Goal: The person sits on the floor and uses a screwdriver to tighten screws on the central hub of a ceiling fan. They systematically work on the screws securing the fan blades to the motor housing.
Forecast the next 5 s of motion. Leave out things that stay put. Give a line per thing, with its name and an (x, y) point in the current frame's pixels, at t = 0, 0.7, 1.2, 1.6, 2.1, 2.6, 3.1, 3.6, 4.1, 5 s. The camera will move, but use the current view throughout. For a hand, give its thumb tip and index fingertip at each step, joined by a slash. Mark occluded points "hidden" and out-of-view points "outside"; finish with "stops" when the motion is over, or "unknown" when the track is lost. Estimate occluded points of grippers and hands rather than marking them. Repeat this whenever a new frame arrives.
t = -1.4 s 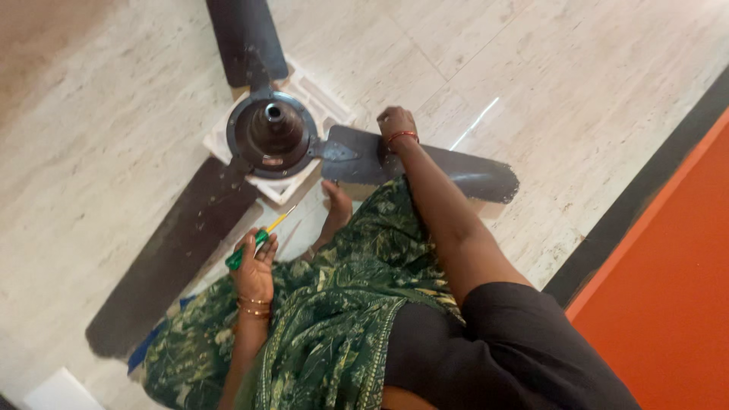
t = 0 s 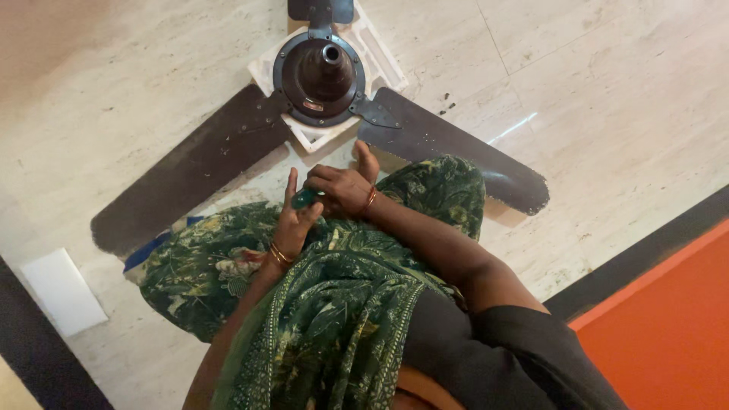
green-handled screwdriver: (305, 198) (412, 87) (410, 82) (410, 83) (411, 84) (412, 83) (406, 83) (386, 88) (382, 88) (377, 80)
left hand: (319, 206)/(291, 170) (318, 212)/(317, 203) stops
right hand: (315, 204)/(305, 186) (413, 81)/(425, 74) (406, 79)/(421, 72) (403, 77)/(424, 75) (407, 77)/(426, 74) (407, 76)/(426, 75) (398, 78)/(420, 72) (373, 86)/(392, 79) (368, 86)/(386, 83) (368, 68)/(388, 59)

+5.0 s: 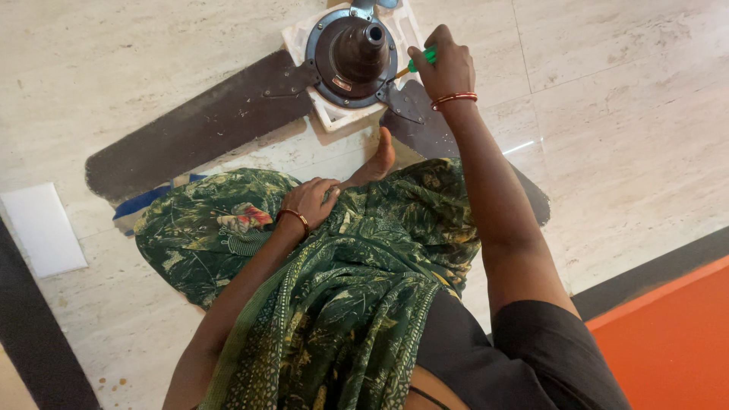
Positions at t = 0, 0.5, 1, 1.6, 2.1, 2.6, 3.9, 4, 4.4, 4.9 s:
right hand: (410, 48)/(432, 42) (410, 61)/(413, 45) (415, 64)/(417, 52) (424, 68)/(419, 50) (431, 62)/(423, 32) (417, 56)/(442, 39) (422, 44)/(434, 31) (427, 46)/(435, 29) (424, 45)/(432, 32) (417, 49)/(427, 28)

